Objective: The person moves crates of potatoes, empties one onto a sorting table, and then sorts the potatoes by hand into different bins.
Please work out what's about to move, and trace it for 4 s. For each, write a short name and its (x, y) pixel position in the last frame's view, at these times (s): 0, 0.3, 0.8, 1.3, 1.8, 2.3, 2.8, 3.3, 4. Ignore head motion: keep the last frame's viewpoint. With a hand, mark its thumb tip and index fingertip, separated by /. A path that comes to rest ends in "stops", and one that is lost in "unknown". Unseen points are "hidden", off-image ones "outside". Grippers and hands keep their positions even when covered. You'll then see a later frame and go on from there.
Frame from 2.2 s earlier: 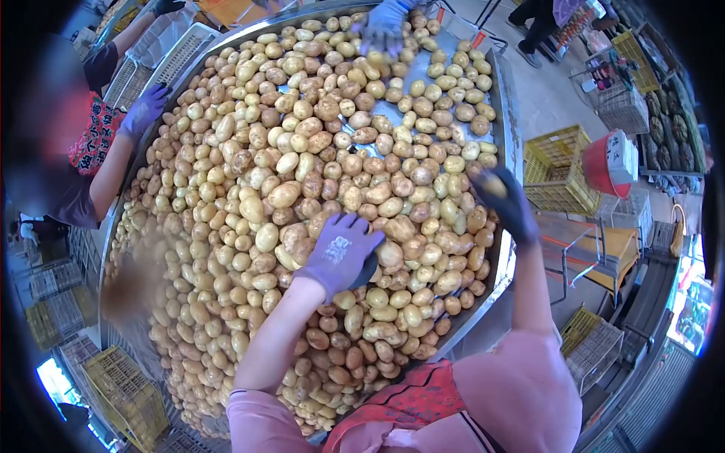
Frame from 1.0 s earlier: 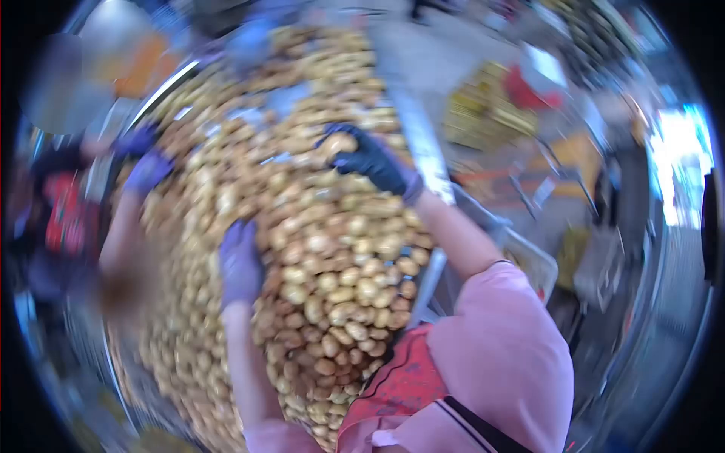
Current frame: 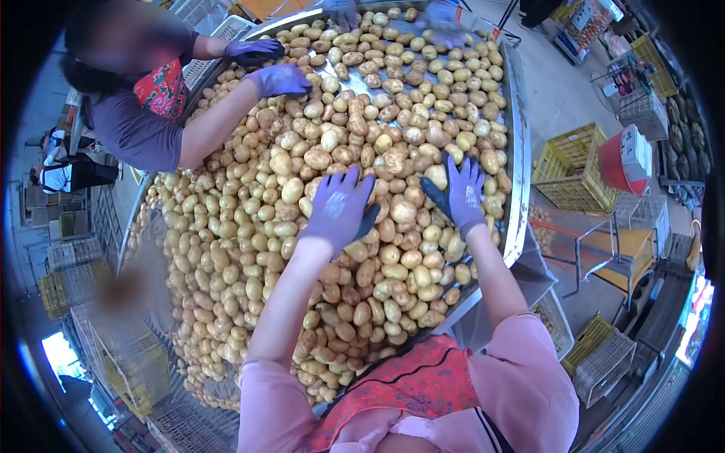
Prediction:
small yellow potato: hidden hidden hidden hidden (332, 130) (537, 265) hidden hidden hidden
left hand: (372, 201)/(368, 176) (365, 140)/(360, 126) (281, 218)/(275, 200) (321, 134)/(319, 125) (275, 191)/(284, 166) (365, 323)/(361, 291) (365, 293)/(355, 255) (290, 133)/(286, 126) (256, 317)/(266, 300)
right hand: (424, 182)/(449, 150) (450, 103)/(457, 87) (382, 109)/(382, 101) (329, 97)/(330, 97) (336, 113)/(327, 121) (553, 259)/(543, 253) (453, 243)/(472, 217) (405, 120)/(412, 95) (378, 177)/(380, 154)

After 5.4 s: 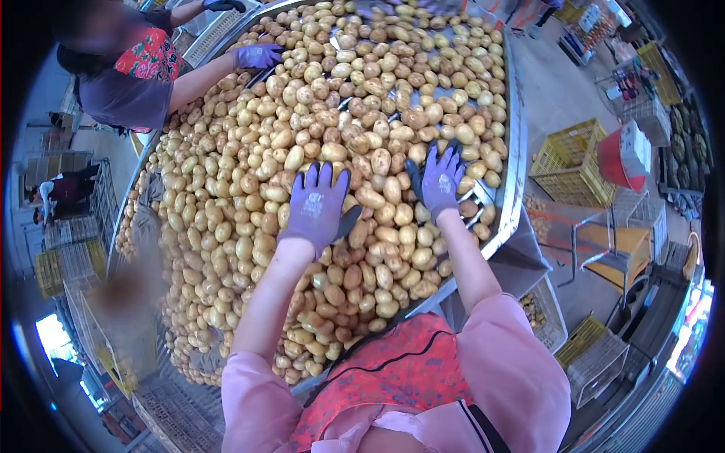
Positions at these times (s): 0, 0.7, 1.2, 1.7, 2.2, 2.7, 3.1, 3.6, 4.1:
small tan potato: hidden hidden hidden hidden hidden hidden hidden (401, 150) (510, 304)
small brown potato: hidden hidden hidden hidden hidden hidden (326, 252) (330, 298) hidden
left hand: (357, 206)/(344, 167) (431, 200)/(433, 175) (360, 130)/(358, 117) (369, 125)/(368, 121) (368, 174)/(368, 168) (387, 238)/(386, 231) (343, 252)/(345, 238) (322, 276)/(331, 281) (385, 133)/(386, 129)
right hand: (414, 166)/(438, 144) (347, 82)/(348, 82) (358, 74)/(359, 73) (535, 284)/(544, 278) (409, 124)/(417, 102) (422, 129)/(409, 120) (380, 144)/(365, 131) (413, 144)/(390, 130) (510, 292)/(508, 296)

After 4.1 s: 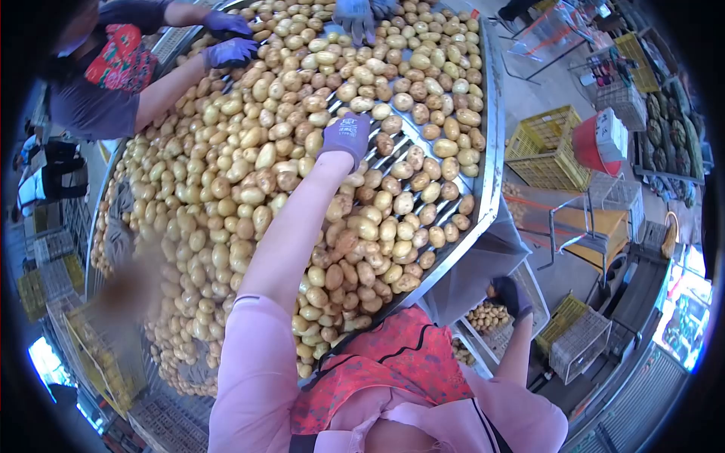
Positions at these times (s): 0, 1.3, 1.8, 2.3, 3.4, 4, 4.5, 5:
left hand: (360, 127)/(360, 123) (363, 282)/(372, 253) (346, 169)/(336, 138) (313, 138)/(303, 119) (282, 109)/(280, 99) (249, 147)/(234, 125) (393, 291)/(393, 262) (381, 222)/(377, 198)
right hand: (493, 280)/(490, 283) (553, 226)/(563, 220) (388, 123)/(396, 99) (290, 82)/(278, 83) (400, 175)/(409, 150) (347, 147)/(339, 145) (470, 241)/(444, 235) (408, 259)/(422, 230)

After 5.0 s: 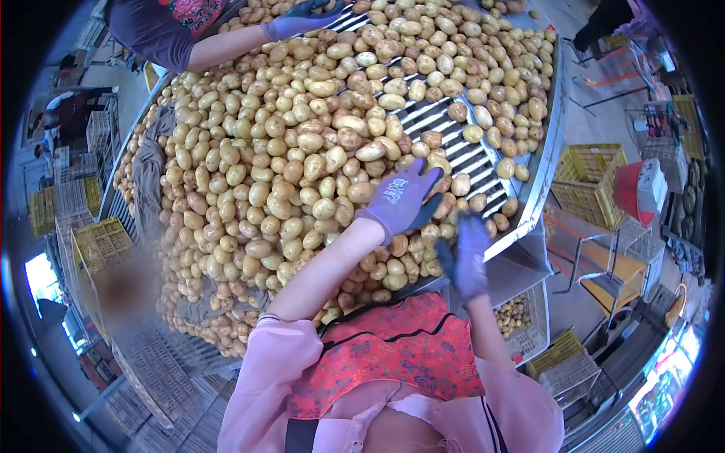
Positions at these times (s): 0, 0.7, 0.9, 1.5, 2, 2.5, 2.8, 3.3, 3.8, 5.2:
pair of small yellow potatoes: hidden hidden hidden hidden (330, 151) (474, 233) (518, 263) hidden hidden hidden
left hand: (433, 199)/(434, 174) (386, 141)/(381, 123) (305, 90)/(301, 85) (305, 72)/(308, 66) (335, 150)/(343, 126) (465, 272)/(480, 253) (450, 286)/(469, 257) (405, 230)/(409, 197) (414, 117)/(412, 96) (325, 64)/(310, 38)
right hand: (446, 244)/(467, 218) (353, 70)/(340, 62) (341, 80)/(336, 76) (345, 53)/(340, 51) (505, 225)/(502, 200) (476, 246)/(459, 240) (537, 259)/(526, 242) (531, 206)/(547, 194) (407, 57)/(413, 43) (381, 23)/(375, 15)

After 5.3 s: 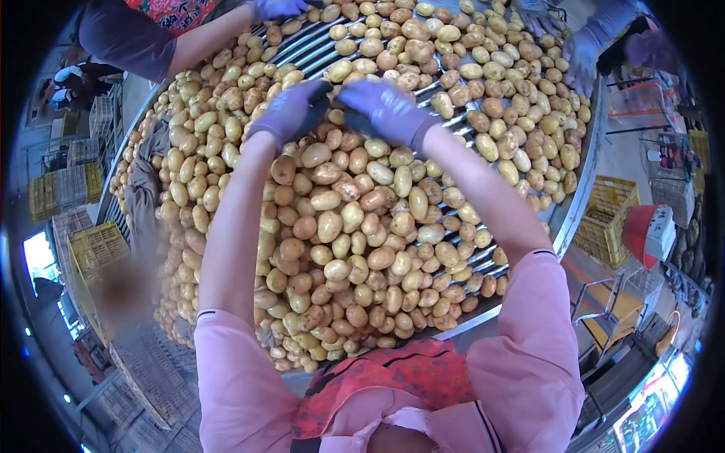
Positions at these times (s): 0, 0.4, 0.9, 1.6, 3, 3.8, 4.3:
round yellow potato: hidden hidden (300, 158) (322, 249) hidden hidden hidden
blemished tan potato: hidden hidden hidden (486, 197) (580, 324) hidden hidden
left hand: (329, 105)/(329, 88) (352, 128)/(364, 116) (307, 165)/(313, 138) (336, 253)/(342, 237) (445, 338)/(459, 308) (428, 270)/(435, 237) (453, 292)/(464, 266)
right hand: (359, 111)/(343, 99) (452, 113)/(443, 86) (489, 194)/(485, 168) (500, 207)/(501, 184) (576, 318)/(576, 310) (522, 250)/(529, 235) (499, 326)/(515, 316)

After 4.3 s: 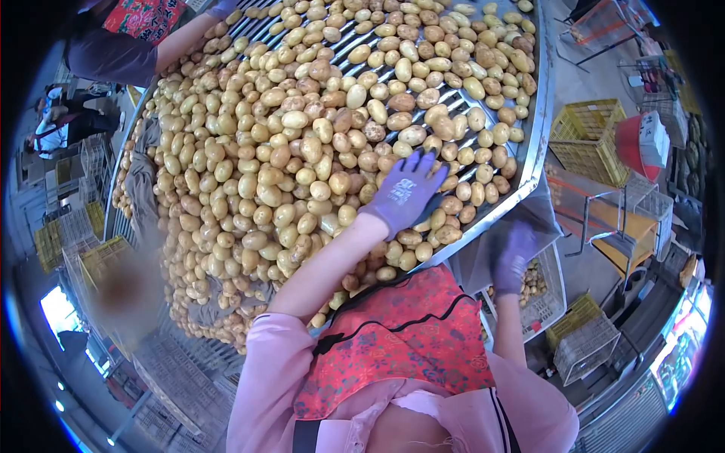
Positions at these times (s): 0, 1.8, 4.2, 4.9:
left hand: (432, 193)/(436, 165) (387, 169)/(394, 156) (446, 228)/(450, 185) (392, 42)/(392, 21)
right hand: (500, 237)/(513, 224) (528, 271)/(537, 269) (523, 261)/(528, 248) (461, 27)/(468, 9)

